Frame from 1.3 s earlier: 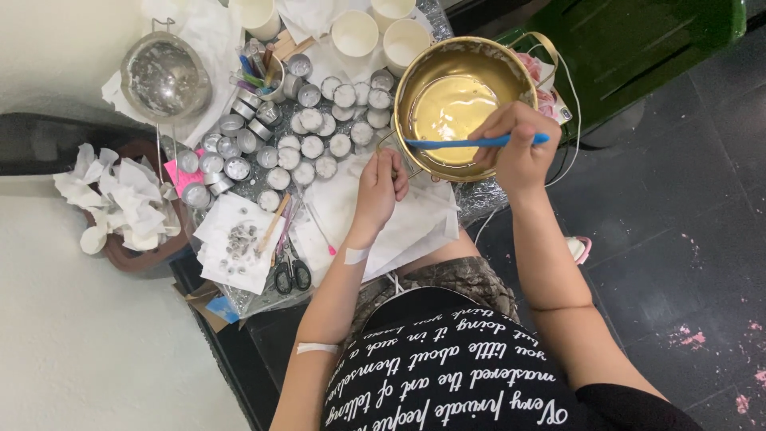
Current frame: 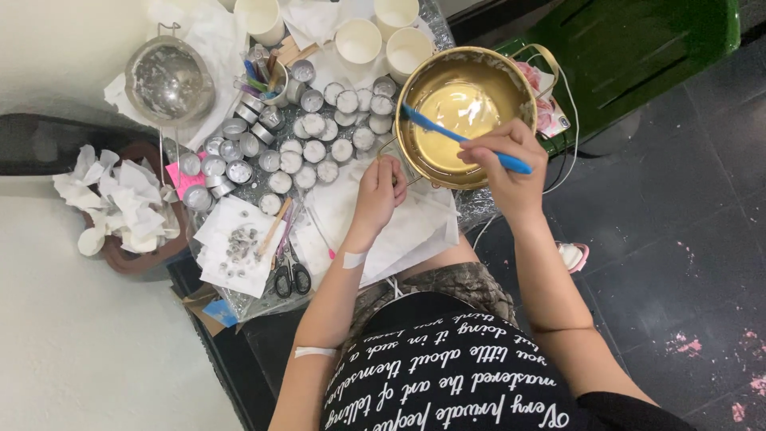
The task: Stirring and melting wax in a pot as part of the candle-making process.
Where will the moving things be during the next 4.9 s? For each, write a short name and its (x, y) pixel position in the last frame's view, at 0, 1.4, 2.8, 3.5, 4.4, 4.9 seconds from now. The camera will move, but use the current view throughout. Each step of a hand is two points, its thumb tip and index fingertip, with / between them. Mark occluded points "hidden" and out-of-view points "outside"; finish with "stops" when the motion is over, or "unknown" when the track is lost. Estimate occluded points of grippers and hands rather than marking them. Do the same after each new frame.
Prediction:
blue silicone spatula: (464, 140) (472, 115) (521, 179) (569, 109) (531, 75) (494, 72)
right hand: (474, 147)/(468, 142) (488, 114)/(475, 123) (554, 179)/(533, 193) (607, 80)/(576, 107) (560, 39)/(539, 73) (502, 43)/(498, 71)

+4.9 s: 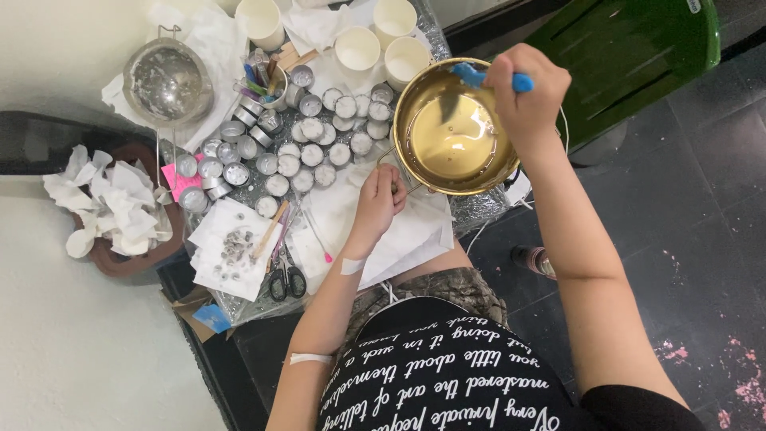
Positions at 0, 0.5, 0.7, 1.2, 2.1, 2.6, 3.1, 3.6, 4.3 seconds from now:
blue silicone spatula: (492, 78) (474, 117) (523, 118) (559, 129) (507, 71) (543, 103) (538, 97) (511, 62) (525, 98)
left hand: (387, 165)/(395, 180) (386, 165)/(395, 179) (387, 166)/(397, 179) (382, 163)/(393, 178) (379, 162)/(393, 178) (386, 178)/(401, 189) (424, 206)/(441, 217) (432, 206)/(454, 229) (433, 204)/(456, 226)
right hand: (500, 50)/(495, 77) (480, 97)/(480, 108) (550, 102)/(537, 113) (571, 117)/(566, 119) (492, 25)/(505, 31) (564, 84)/(558, 94) (561, 60)/(557, 73) (528, 19)/(533, 6) (533, 68)/(545, 80)

